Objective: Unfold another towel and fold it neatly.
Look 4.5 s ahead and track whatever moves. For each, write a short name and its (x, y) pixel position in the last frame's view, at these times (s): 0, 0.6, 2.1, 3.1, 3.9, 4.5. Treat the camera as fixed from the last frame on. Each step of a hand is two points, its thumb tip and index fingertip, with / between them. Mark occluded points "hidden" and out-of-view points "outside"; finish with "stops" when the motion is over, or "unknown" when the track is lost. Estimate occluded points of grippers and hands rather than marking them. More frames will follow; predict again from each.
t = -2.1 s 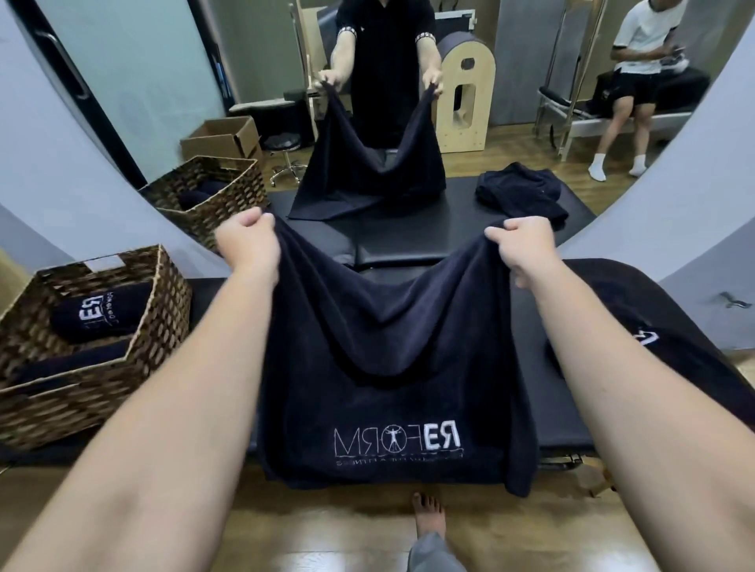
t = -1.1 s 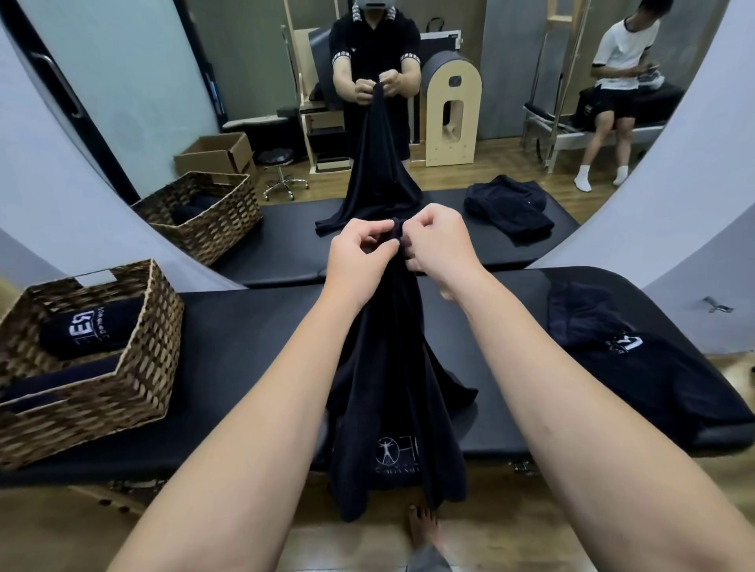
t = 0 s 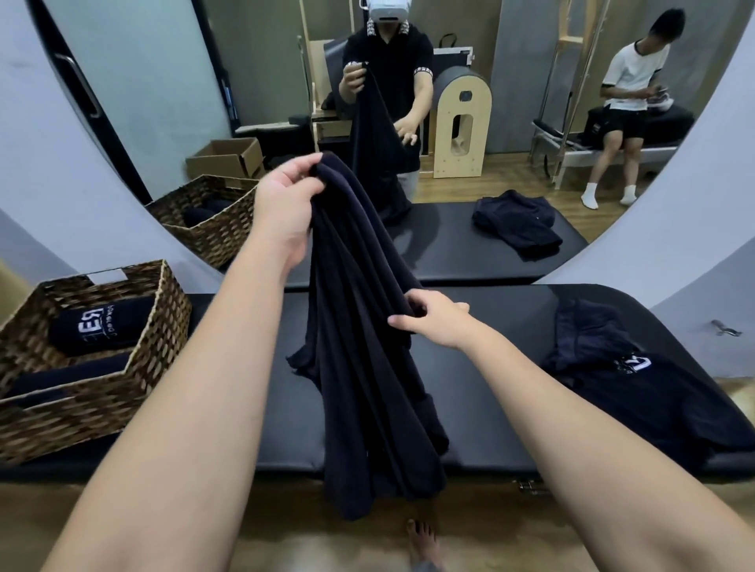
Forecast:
dark navy towel: (368, 342) (337, 292) (376, 291) (378, 349) (375, 359) (383, 365)
left hand: (317, 192)/(326, 163) (216, 150)/(209, 124) (201, 71)/(169, 45) (361, 369)/(347, 372) (316, 423)/(305, 425) (325, 460)/(321, 465)
right hand: (389, 319)/(400, 318) (479, 182)/(474, 188) (576, 51)/(572, 30) (419, 369)/(415, 369) (370, 456)/(373, 425) (374, 446)/(385, 443)

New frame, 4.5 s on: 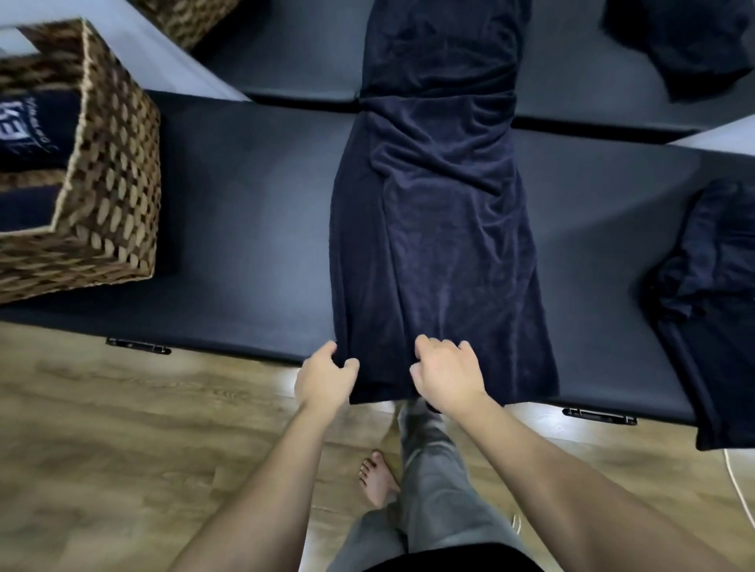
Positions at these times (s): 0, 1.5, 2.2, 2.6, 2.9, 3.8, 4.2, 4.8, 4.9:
dark navy towel: (436, 254) (425, 260) (421, 272) (422, 267) (418, 252) (420, 246) (424, 233) (425, 227) (425, 217)
left hand: (348, 360)/(342, 363) (425, 338)/(430, 338) (340, 372)/(350, 388) (363, 327)/(356, 337) (332, 321)/(334, 340) (362, 137)/(349, 146) (348, 117)/(345, 124) (383, 99)/(378, 108) (373, 86)/(370, 96)
right hand: (411, 358)/(424, 354) (454, 323)/(433, 347) (435, 351)/(440, 346) (439, 339)/(445, 345) (454, 299)/(457, 313) (465, 143)/(473, 158) (518, 149)/(515, 155) (486, 134)/(497, 135) (499, 119)/(508, 132)

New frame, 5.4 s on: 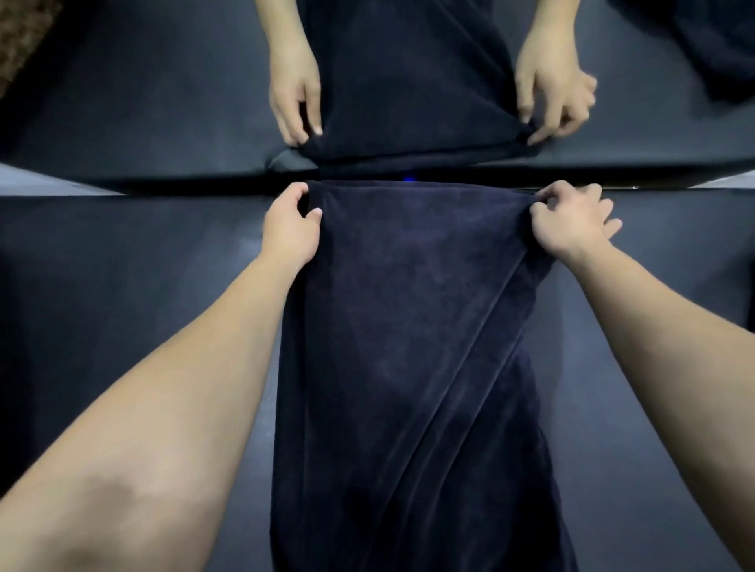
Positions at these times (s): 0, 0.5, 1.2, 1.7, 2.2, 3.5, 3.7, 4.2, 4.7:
dark navy towel: (410, 383) (420, 381) (453, 414) (438, 442) (418, 412) (457, 507) (441, 517) (445, 528) outside
left hand: (319, 205)/(310, 187) (320, 204)/(308, 181) (512, 319)/(515, 282) (500, 364)/(503, 320) (526, 458)/(536, 419) outside/(330, 556) outside outside outside
right hand: (544, 207)/(543, 200) (571, 185)/(564, 209) (594, 412)/(572, 429) (600, 545)/outside outside outside outside outside outside

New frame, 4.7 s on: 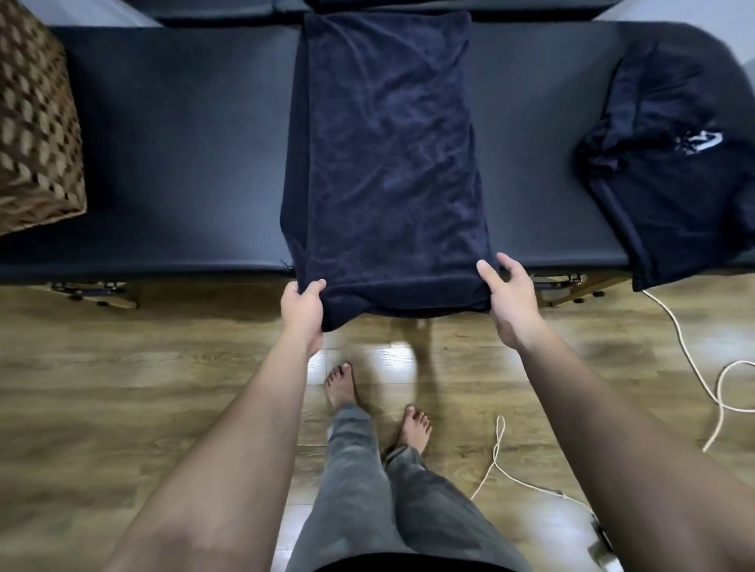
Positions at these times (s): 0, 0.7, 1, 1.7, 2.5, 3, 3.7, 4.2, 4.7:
dark navy towel: (389, 165) (386, 140) (389, 141) (392, 146) (389, 151) (388, 152) (387, 152) (380, 149) (377, 149)
left hand: (325, 282)/(321, 280) (338, 236)/(332, 215) (351, 224)/(308, 210) (305, 225)/(301, 255) (379, 280)/(366, 241) (364, 212)/(344, 225) (370, 246)/(354, 221) (360, 205)/(348, 233) (385, 225)/(362, 232)
right hand: (478, 259)/(493, 253) (459, 229)/(467, 214) (462, 224)/(500, 200) (476, 225)/(486, 243) (438, 267)/(466, 234) (458, 230)/(479, 242) (427, 236)/(442, 220) (430, 203)/(447, 227) (420, 201)/(437, 205)

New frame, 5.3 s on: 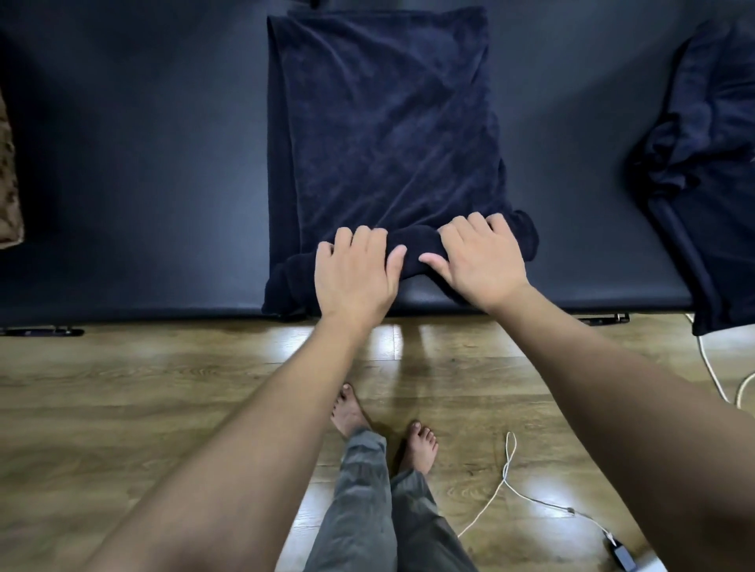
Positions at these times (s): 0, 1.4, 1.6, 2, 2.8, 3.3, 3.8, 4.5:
dark navy towel: (389, 165) (387, 129) (386, 121) (385, 119) (390, 103) (388, 76) (387, 66) (388, 60)
left hand: (397, 250)/(375, 240) (390, 194)/(361, 202) (384, 160)/(365, 192) (391, 184)/(365, 178) (391, 152)/(371, 152) (392, 87)/(378, 122) (395, 77)/(378, 107) (398, 70)/(378, 71)
right hand: (426, 245)/(458, 240) (416, 167)/(433, 182) (418, 186)/(433, 174) (412, 145)/(432, 170) (415, 118)/(430, 145) (411, 121)/(426, 129) (420, 65)/(427, 96) (421, 36)/(431, 75)

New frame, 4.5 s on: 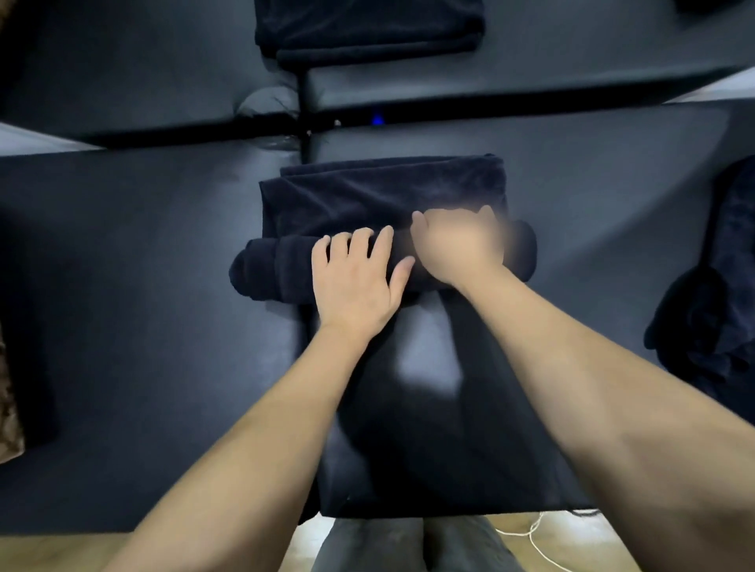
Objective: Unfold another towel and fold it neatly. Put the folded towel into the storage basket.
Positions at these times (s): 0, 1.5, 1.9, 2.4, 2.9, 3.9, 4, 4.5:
dark navy towel: (387, 236) (389, 182) (389, 180) (379, 195) (373, 241) outside hidden hidden
left hand: (398, 258)/(376, 243) (386, 164)/(376, 168) (386, 127)/(369, 163) (367, 179)/(336, 152) (375, 220)/(345, 224) unknown
right hand: (422, 213)/(435, 241) (414, 147)/(430, 167) (412, 130)/(423, 161) (411, 152)/(427, 186) (412, 207)/(421, 235) unknown

